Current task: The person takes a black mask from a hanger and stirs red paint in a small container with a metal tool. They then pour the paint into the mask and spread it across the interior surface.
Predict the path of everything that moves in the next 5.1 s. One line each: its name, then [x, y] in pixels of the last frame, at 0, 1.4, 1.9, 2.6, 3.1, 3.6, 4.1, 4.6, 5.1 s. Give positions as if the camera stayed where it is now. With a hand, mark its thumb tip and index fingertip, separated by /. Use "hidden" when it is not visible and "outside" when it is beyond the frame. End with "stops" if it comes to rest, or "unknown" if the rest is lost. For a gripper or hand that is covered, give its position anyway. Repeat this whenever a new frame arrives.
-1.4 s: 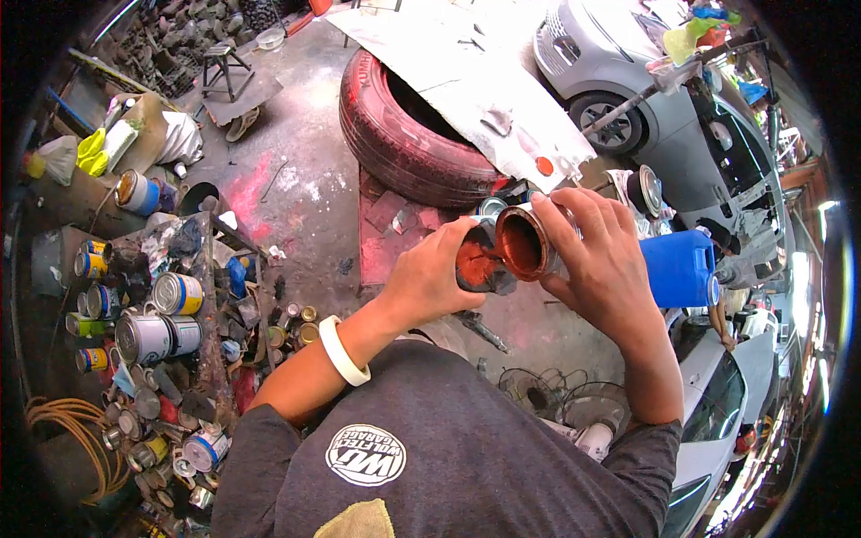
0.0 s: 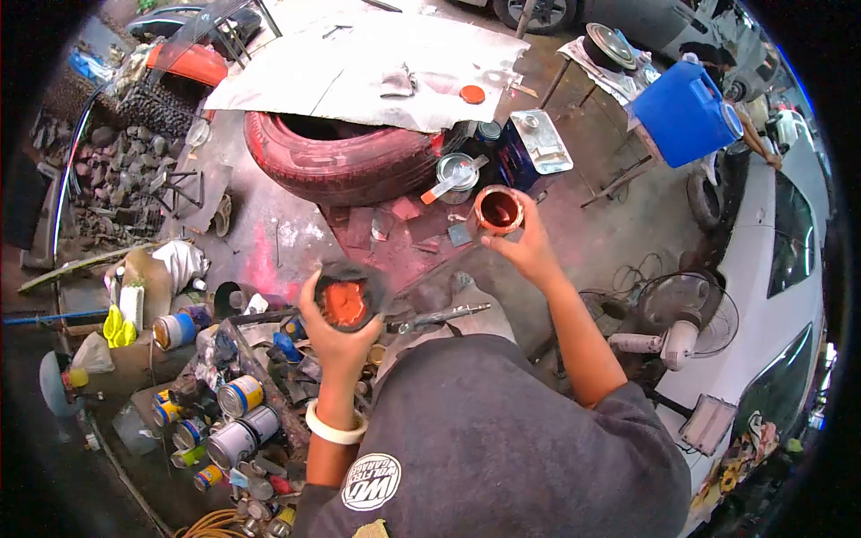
black cup of red paint: [348, 299] [365, 342] [392, 292] [409, 274] [436, 288] [458, 294] [457, 292] [452, 296] [453, 299]
small open can of red paint: [499, 211] [393, 265] stops
flat metal stirring tool: [453, 180] [453, 180] [452, 182] [503, 199] hidden hidden hidden hidden hidden
left hand: [376, 310]/[319, 272] [394, 335]/[322, 336] [420, 294]/[353, 275] [431, 288]/[381, 248] [461, 309]/[427, 258] [488, 318]/[451, 262] [483, 313]/[448, 260] [480, 318]/[442, 266] [484, 329]/[447, 274]
right hand: [485, 242]/[508, 192] [409, 276]/[395, 246] [473, 163]/[477, 173] [541, 170]/[535, 166] [475, 313]/[480, 298] [495, 322]/[500, 306] [493, 330]/[489, 306] [494, 338]/[495, 320] [493, 354]/[487, 335]

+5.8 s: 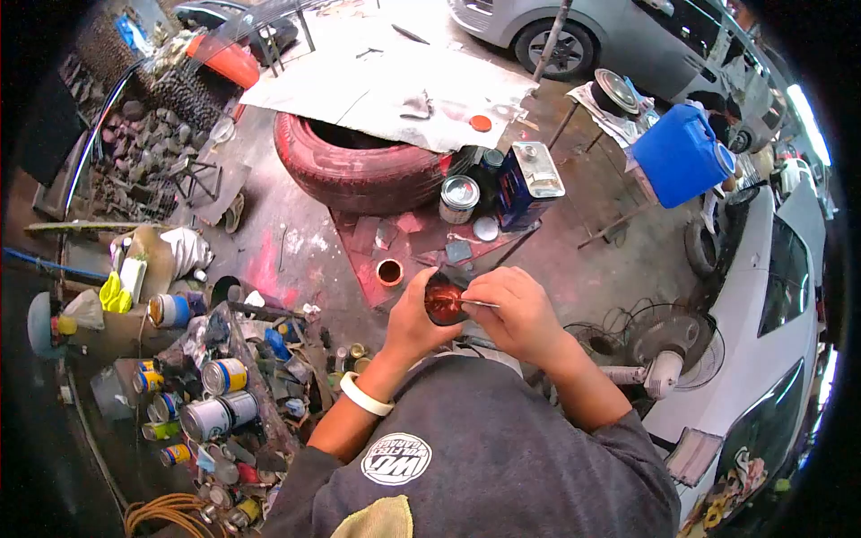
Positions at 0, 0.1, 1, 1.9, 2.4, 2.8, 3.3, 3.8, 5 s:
black cup of red paint: [445, 299] [446, 299] [440, 286] [443, 294] [431, 286] [428, 273] [431, 280] [440, 293] [444, 298]
flat metal stirring tool: [472, 303] [469, 303] [468, 312] [475, 300] [452, 300] [452, 298] [454, 296] [465, 290] [466, 303]

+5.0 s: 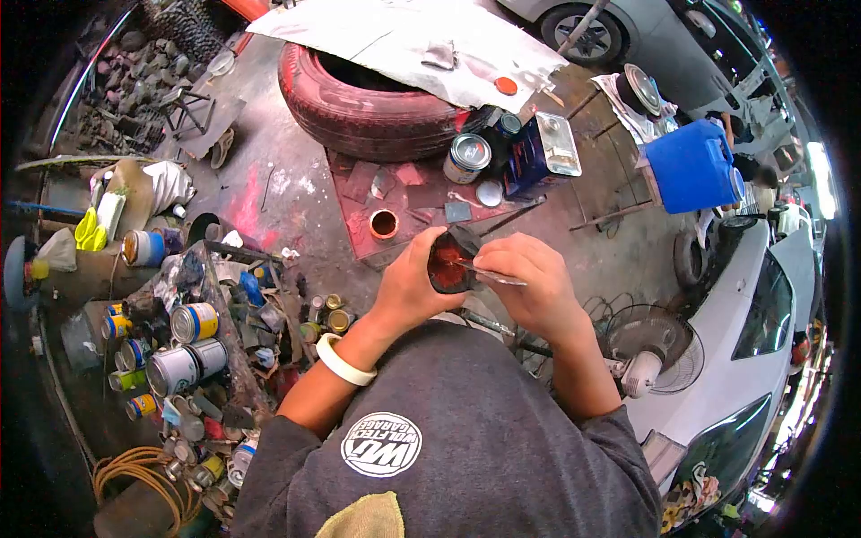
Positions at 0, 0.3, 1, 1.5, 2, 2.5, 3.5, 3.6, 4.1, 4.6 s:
black cup of red paint: [453, 262] [454, 263] [457, 266] [459, 266] [455, 261] [455, 246] [393, 263] [401, 256] [422, 173] [406, 161]
flat metal stirring tool: [490, 273] [480, 294] [488, 276] [489, 279] [510, 271] [512, 216] [466, 149] stops
left hand: [460, 292]/[441, 229] [460, 292]/[442, 229] [464, 295]/[446, 233] [465, 297]/[449, 236] [461, 293]/[441, 230] [461, 274]/[436, 213] [419, 264]/[359, 246] [427, 259]/[366, 240] [439, 188]/[397, 157] [420, 172]/[387, 145]
right hand: [480, 277]/[480, 261] [478, 298]/[476, 282] [484, 278]/[480, 262] [486, 290]/[481, 273] [515, 277]/[516, 263] [546, 201]/[537, 201] [483, 144]/[483, 152] [483, 145]/[484, 154] [462, 187]/[454, 179] [421, 171]/[422, 168]

